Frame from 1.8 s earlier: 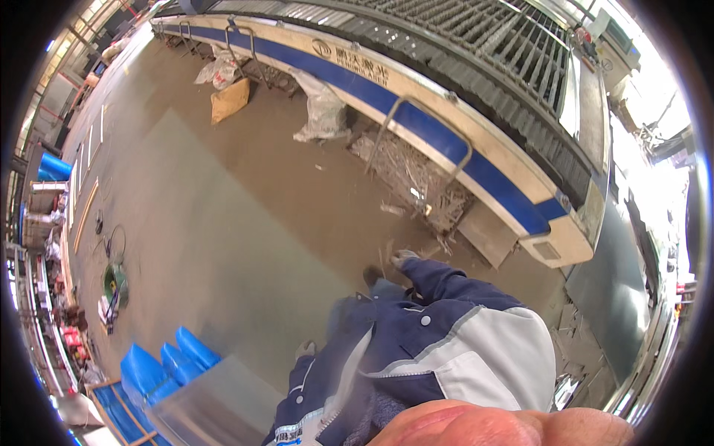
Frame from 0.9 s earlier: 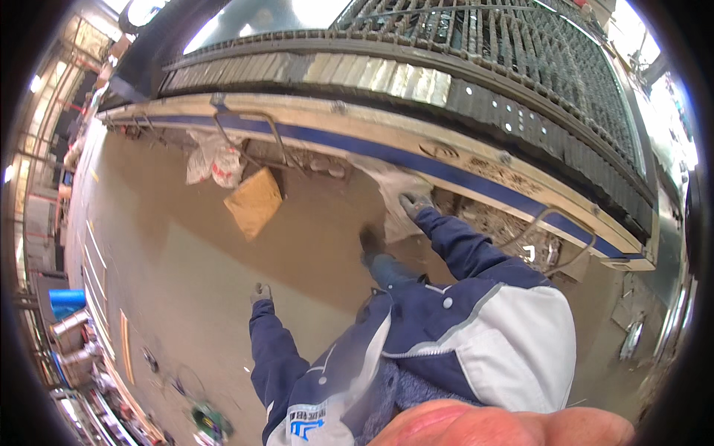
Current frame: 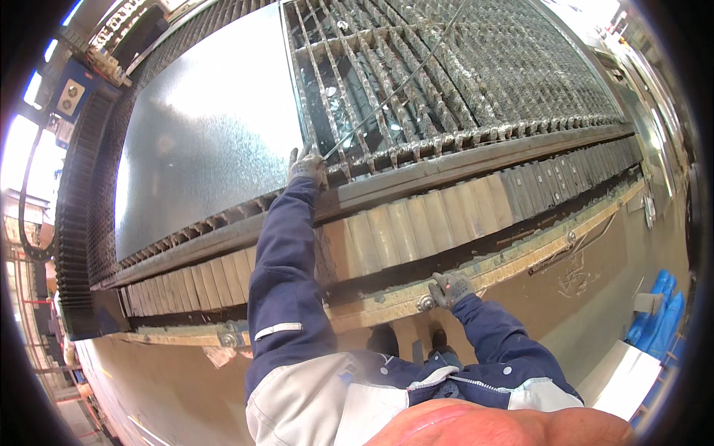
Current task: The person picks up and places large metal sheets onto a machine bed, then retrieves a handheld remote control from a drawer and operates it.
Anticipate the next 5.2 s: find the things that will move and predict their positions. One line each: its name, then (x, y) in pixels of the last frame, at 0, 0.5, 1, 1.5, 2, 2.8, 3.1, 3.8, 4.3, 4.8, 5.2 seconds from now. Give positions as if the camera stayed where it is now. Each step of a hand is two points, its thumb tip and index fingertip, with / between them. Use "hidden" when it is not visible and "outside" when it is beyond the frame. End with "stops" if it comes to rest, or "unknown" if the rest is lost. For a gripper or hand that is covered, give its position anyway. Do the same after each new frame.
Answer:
long thin scrap metal strip: (379, 107) (483, 72) (607, 382) (472, 412) (498, 372) (440, 394) (422, 376) (511, 432) outside outside outside
left hand: (324, 164)/(322, 160) (514, 159)/(502, 154) outside (463, 371)/(460, 352) (307, 341)/(288, 334) (437, 429)/(436, 416) (428, 410)/(421, 387) outside outside outside outside
right hand: (432, 285)/(438, 280) (428, 283)/(436, 273) (537, 392)/(538, 364) (560, 444)/(561, 430) (500, 433)/(501, 430) outside outside outside outside outside outside

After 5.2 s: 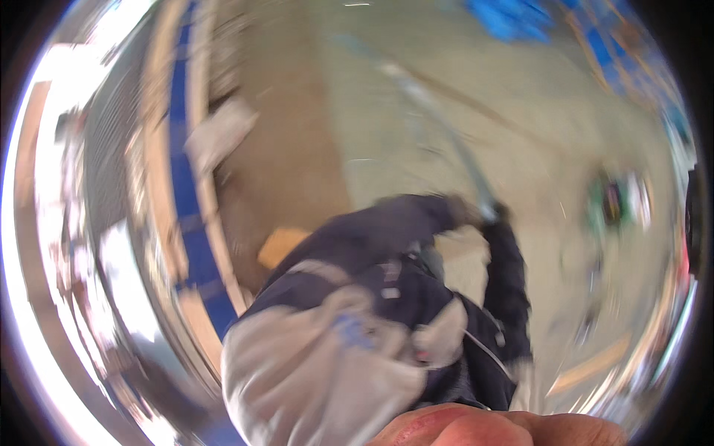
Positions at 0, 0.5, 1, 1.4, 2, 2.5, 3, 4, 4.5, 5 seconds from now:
long thin scrap metal strip: (441, 117) (483, 123) (461, 122) (461, 290) stops
square galvanized metal sheet: (128, 279) (128, 279) (128, 279) (128, 279) (128, 279) (128, 279) (131, 281) (113, 278) (116, 296) (114, 312)
left hand: (485, 238)/(482, 230) (528, 282)/(527, 274) (364, 234)/(362, 223) (256, 276)/(260, 271) (179, 272)/(183, 268) (156, 287)/(162, 284) (153, 278)/(159, 275) (149, 269)/(153, 267) (150, 306)/(153, 305) (152, 332)/(154, 332)
right hand: (487, 217)/(490, 210) (540, 253)/(539, 252) (440, 192)/(439, 191) (350, 200)/(350, 198) (180, 183)/(181, 181) (136, 220)/(135, 215) (136, 222)/(135, 217) (125, 198)/(129, 196) (117, 247)/(119, 244) (131, 296)/(132, 292)

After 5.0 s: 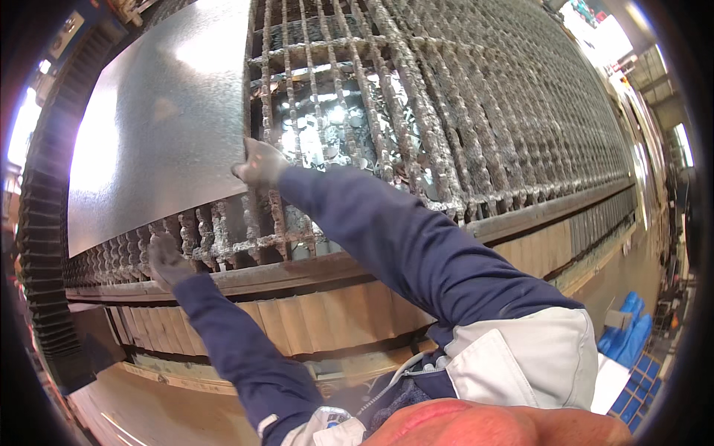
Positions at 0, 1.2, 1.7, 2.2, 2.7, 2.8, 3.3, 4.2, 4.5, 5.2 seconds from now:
square galvanized metal sheet: (162, 123) (277, 17) stops
long rectangular metal sheet: hidden hidden (620, 182) (620, 182) (620, 182) (620, 182) (620, 182) (611, 183) (623, 177) (641, 162)
left hand: (154, 245)/(156, 236) (491, 368)/(489, 362) (562, 347)/(558, 344) (649, 344)/(652, 342) (670, 304)/(672, 300) (665, 290)/(667, 287) (639, 233)/(638, 229) (623, 224)/(620, 222) (621, 201)/(618, 203) (644, 166)/(642, 166)
right hand: (238, 167)/(248, 149) (493, 398)/(492, 393) (545, 390)/(541, 388) (585, 354)/(582, 353) (615, 315)/(612, 315) (621, 305)/(618, 305) (628, 258)/(625, 258) (605, 201)/(603, 205) (621, 198)/(619, 200) (648, 177)/(647, 177)

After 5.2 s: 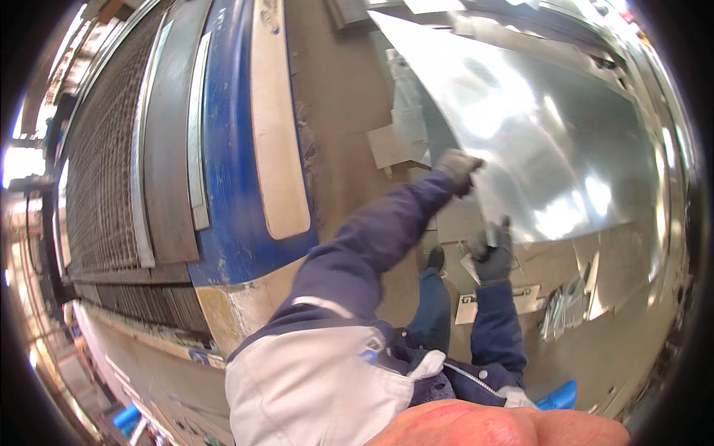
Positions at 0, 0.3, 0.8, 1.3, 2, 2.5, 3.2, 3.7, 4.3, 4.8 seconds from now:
long rectangular metal sheet: (541, 145) (532, 154) (404, 230) (423, 279) (462, 242) stops
left hand: (485, 170)/(478, 171) (353, 147)/(349, 162) (174, 285)/(182, 281) (171, 317)/(179, 295) (239, 406)/(244, 405) (148, 348)/(148, 347) (149, 320)/(152, 319) (151, 323)/(153, 325) (153, 326)/(153, 325) (161, 398)/(164, 393)
right hand: (505, 223)/(496, 225) (465, 263)/(417, 249) (289, 333)/(283, 339) (280, 339)/(287, 352) (222, 373)/(224, 366) (179, 344)/(181, 335) (157, 317)/(164, 313) (174, 250)/(174, 224) (166, 248)/(171, 231) (135, 306)/(145, 293)

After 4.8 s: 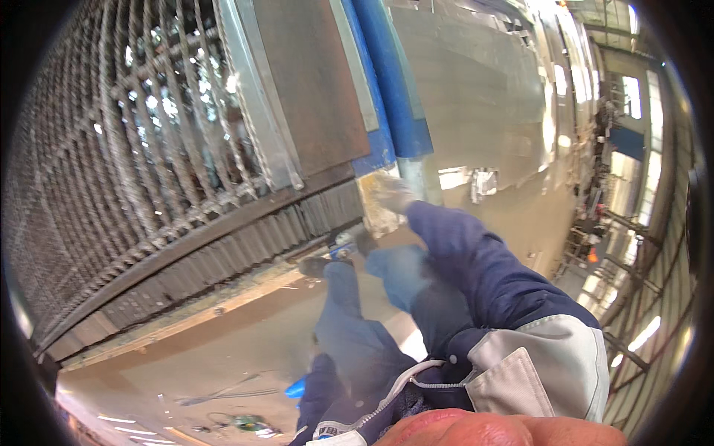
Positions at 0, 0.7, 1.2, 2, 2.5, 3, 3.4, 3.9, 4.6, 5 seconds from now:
long rectangular metal sheet: (457, 95) (419, 80) (408, 51) outside hidden hidden hidden hidden hidden hidden
left hand: (319, 331)/(309, 329) (316, 65)/(300, 77) (372, 8)/(364, 16) unknown
right hand: (374, 196)/(374, 182) (400, 110)/(401, 115) (379, 101)/(377, 107) unknown

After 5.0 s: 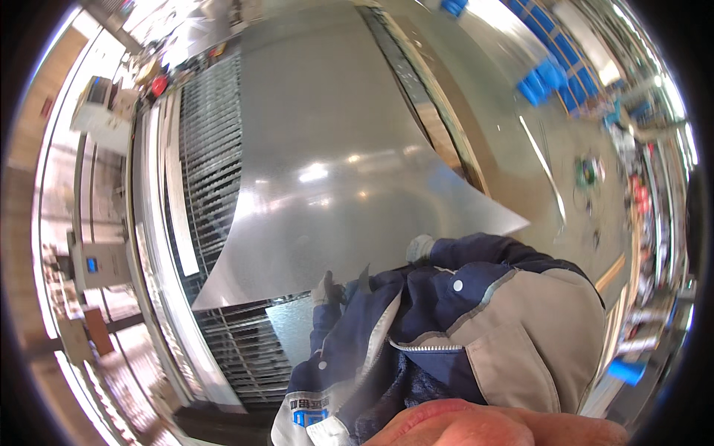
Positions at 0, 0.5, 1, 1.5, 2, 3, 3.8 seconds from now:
long rectangular metal sheet: (329, 162) (386, 206) (372, 239) (376, 248) (383, 249) (345, 189) (345, 189)
left hand: (325, 271)/(336, 281) (339, 317)/(346, 325) (341, 336)/(346, 344) (356, 337)/(354, 342) (365, 338)/(359, 341) (414, 363)/(403, 367) (498, 272)/(491, 278)
right hand: (416, 262)/(415, 262) (418, 304)/(417, 303) (417, 335)/(417, 330) (414, 387)/(415, 385) (434, 393)/(435, 390) (477, 388)/(475, 388) (536, 332)/(533, 333)

